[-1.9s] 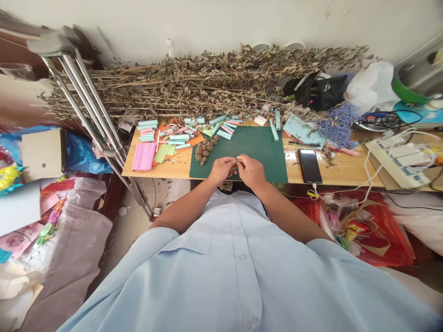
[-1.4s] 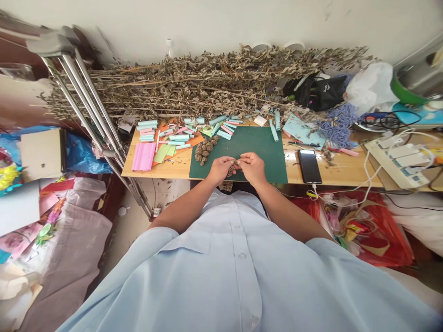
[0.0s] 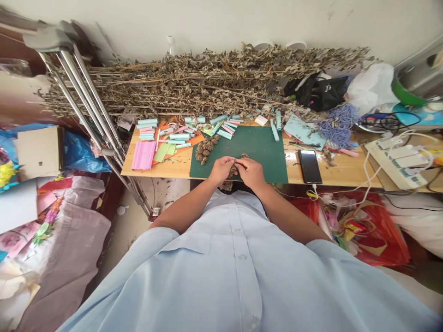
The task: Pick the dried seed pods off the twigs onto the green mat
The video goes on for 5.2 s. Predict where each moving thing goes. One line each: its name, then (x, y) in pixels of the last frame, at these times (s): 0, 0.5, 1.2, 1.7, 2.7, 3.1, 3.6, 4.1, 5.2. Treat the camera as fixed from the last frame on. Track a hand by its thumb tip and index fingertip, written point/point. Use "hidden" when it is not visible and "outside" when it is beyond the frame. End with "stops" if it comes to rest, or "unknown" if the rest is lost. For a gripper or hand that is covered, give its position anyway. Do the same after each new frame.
left hand: (236, 161)/(238, 162) (236, 162)/(237, 163) (237, 160)/(237, 161) (237, 163)/(239, 163) (237, 158)/(239, 160) (235, 154)/(234, 158) stops
right hand: (238, 164)/(233, 163) (240, 161)/(236, 162) (238, 162)/(236, 162) (239, 163)/(236, 164) (244, 161)/(242, 160) (243, 159)/(238, 157) (246, 157)/(242, 155) (233, 168)/(229, 161) (233, 164)/(229, 164)

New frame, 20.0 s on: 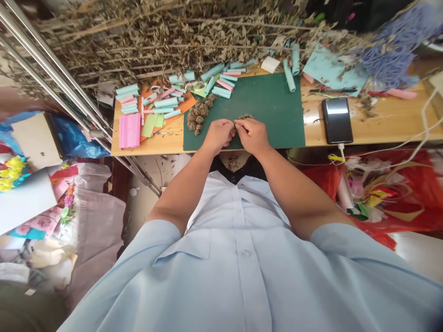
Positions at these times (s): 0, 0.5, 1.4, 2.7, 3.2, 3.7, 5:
left hand: (236, 126)/(233, 129) (236, 125)/(234, 128) (235, 123)/(233, 128) (231, 118)/(229, 125) (230, 119)/(229, 126) (238, 124)/(237, 128) (237, 128)/(236, 129)
right hand: (237, 126)/(232, 126) (236, 128)/(234, 130) (236, 126)/(231, 124) (236, 132)/(232, 125) (238, 129)/(235, 121) (242, 123)/(244, 116) (242, 124)/(243, 114)

